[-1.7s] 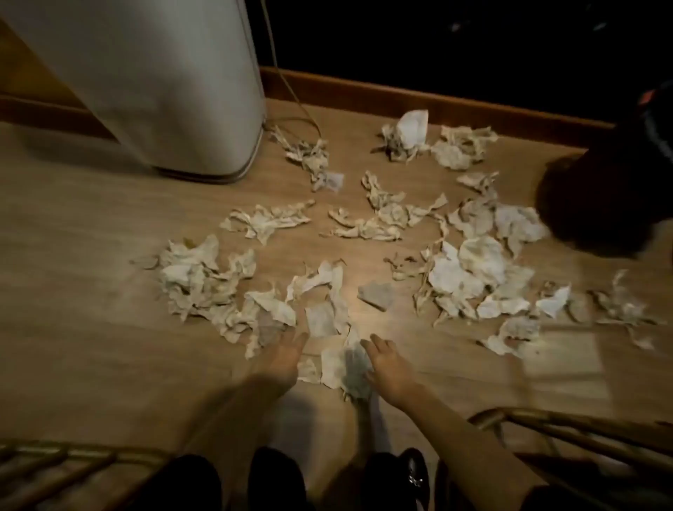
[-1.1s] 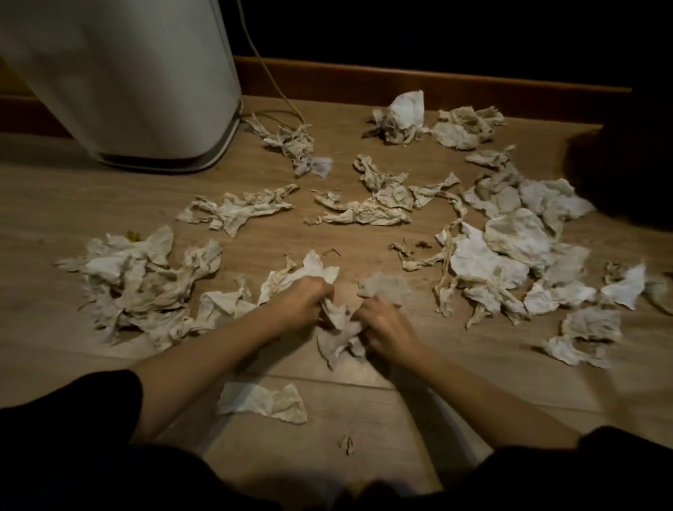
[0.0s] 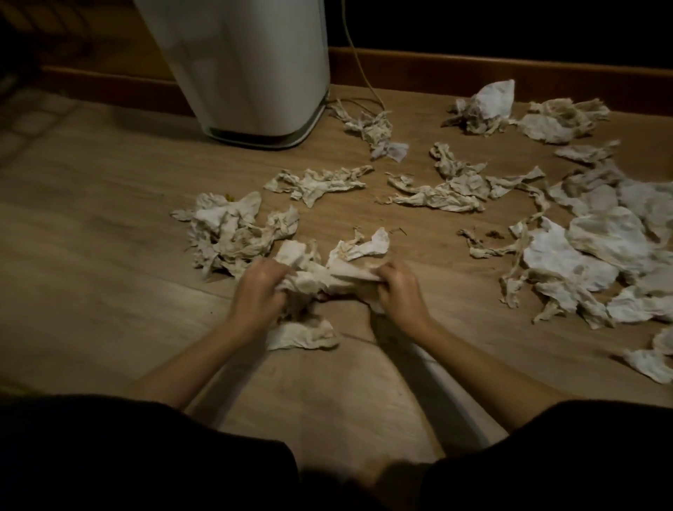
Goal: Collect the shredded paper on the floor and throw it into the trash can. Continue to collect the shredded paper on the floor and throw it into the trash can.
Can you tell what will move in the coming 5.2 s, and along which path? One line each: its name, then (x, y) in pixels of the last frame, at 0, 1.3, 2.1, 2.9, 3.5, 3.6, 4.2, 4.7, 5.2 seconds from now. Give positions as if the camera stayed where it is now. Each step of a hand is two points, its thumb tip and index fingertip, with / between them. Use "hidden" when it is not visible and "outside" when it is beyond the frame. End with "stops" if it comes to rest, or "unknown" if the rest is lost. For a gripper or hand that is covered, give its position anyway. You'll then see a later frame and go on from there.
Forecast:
bunch of shredded paper: (313, 279) (243, 239) (315, 171) outside outside outside hidden hidden hidden
bunch of twisted paper strips: (318, 183) (318, 183) (318, 183) (318, 183) (318, 183) (318, 183) (318, 183) (301, 192) (283, 205)
left hand: (281, 290)/(291, 276) (217, 247)/(216, 234) (290, 161)/(292, 145) outside outside outside (407, 67)/(409, 64) (281, 197)/(284, 173) (242, 205)/(242, 211)
right hand: (380, 284)/(372, 274) (277, 226)/(268, 213) (338, 156)/(335, 151) outside outside outside (470, 62)/(467, 53) (324, 183)/(309, 176) (327, 176)/(323, 180)

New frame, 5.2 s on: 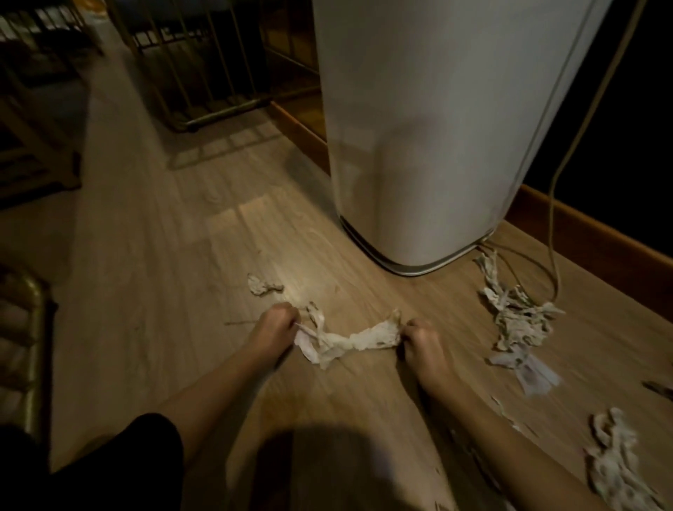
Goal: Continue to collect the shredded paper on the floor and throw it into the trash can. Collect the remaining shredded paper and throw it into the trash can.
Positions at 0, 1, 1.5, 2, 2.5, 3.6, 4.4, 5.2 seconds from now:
bunch of twisted paper strips: (345, 339) (446, 319) (521, 362) (627, 450) (659, 503) hidden hidden hidden
left hand: (295, 321)/(293, 326) (387, 312)/(388, 316) (462, 318)/(470, 323) (554, 389)/(575, 352) (630, 466)/(645, 445) unknown
right hand: (411, 345)/(404, 346) (505, 337)/(506, 316) (600, 420)/(588, 398) outside/(662, 500) outside unknown

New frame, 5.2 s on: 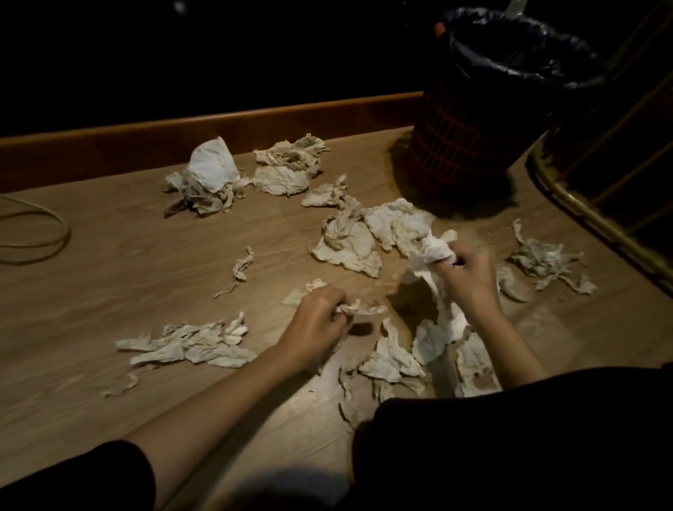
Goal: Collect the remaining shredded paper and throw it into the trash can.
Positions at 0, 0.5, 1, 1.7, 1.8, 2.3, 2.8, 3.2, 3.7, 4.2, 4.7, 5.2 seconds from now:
pile of crumpled white paper: (415, 300) (424, 336) (385, 227) (410, 182) (452, 117) outside (531, 64) hidden hidden hidden hidden hidden
small tangle of paper shreds: (547, 261) (547, 261) (547, 261) (547, 261) (547, 261) (547, 261) (547, 261) (547, 261) (547, 261) (544, 257) (519, 247) (611, 2)
left hand: (341, 312)/(349, 305) (382, 362)/(394, 363) (333, 249)/(349, 219) (373, 195)/(382, 192) (411, 135)/(422, 129) outside (525, 28)/(548, 17) (510, 276)/(529, 257) (459, 296)/(461, 301) (459, 298)/(459, 298) (474, 257)/(474, 258) (567, 10)/(571, 12)
right hand: (430, 261)/(429, 262) (432, 337)/(427, 317) (405, 221)/(403, 206) (422, 196)/(411, 180) (463, 142)/(454, 117) outside (565, 37)/(574, 16) (516, 297)/(519, 283) (484, 374)/(474, 369) (541, 252)/(546, 244) (535, 251)/(538, 238) (641, 3)/outside

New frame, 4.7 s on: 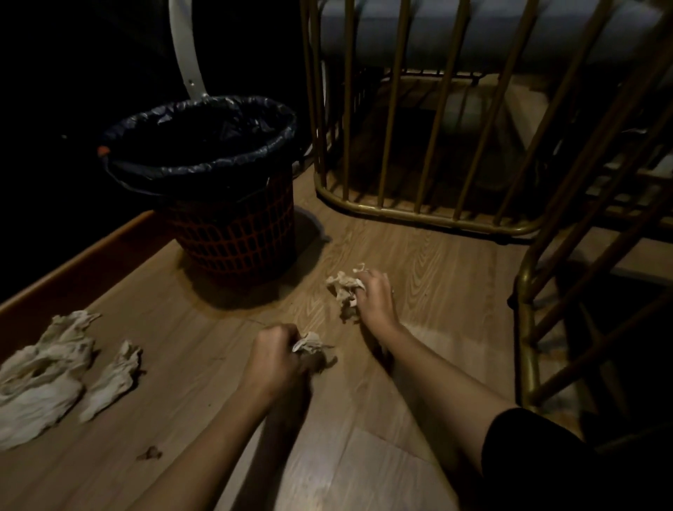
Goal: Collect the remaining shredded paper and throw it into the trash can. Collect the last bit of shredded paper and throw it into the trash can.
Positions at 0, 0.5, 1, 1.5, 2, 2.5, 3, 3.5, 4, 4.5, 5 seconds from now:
small tangle of paper shreds: (347, 289) (221, 82) hidden hidden hidden hidden hidden hidden hidden hidden hidden
left hand: (305, 348)/(304, 351) (181, 105)/(188, 105) (113, 167)/(125, 148) outside outside outside outside outside outside outside outside
right hand: (360, 286)/(354, 271) (246, 72)/(230, 62) (192, 154)/(193, 143) outside outside outside outside outside (161, 473)/(152, 478) outside outside

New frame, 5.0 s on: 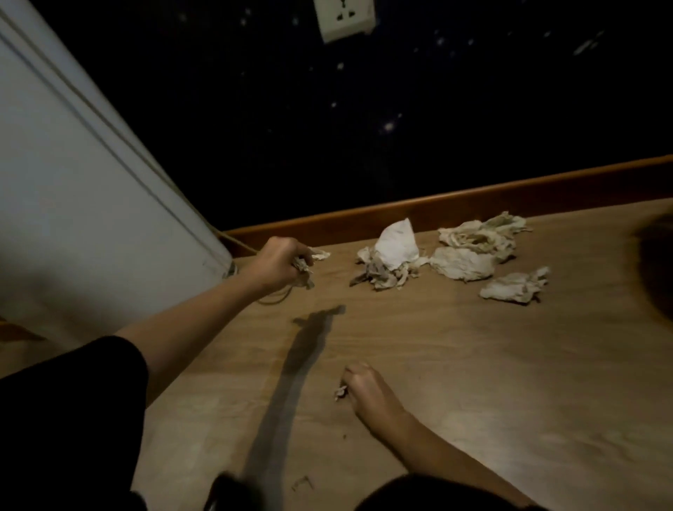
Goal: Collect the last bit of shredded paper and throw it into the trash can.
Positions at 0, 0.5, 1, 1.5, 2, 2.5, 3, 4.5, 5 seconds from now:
crumpled white paper wad: (391, 255) (391, 255) (396, 258) (403, 261) (418, 240) outside outside hidden hidden
crumpled beige paper wad: (475, 247) (475, 247) (475, 247) (468, 248) (467, 281) outside outside hidden hidden
small grey paper scrap: hidden hidden (394, 289) (394, 289) (394, 289) (394, 289) hidden (403, 292) (547, 176)
left hand: (305, 272)/(308, 258) (376, 239)/(390, 233) (407, 265)/(413, 244) (401, 252)/(409, 249) (414, 226)/(421, 218) outside outside (396, 279)/(400, 282) (536, 160)/(538, 162)
right hand: (352, 386)/(349, 392) (457, 259)/(449, 258) (496, 297)/(491, 293) (445, 260)/(462, 232) (471, 286)/(468, 276) outside outside (425, 255)/(421, 257) (582, 157)/(580, 155)

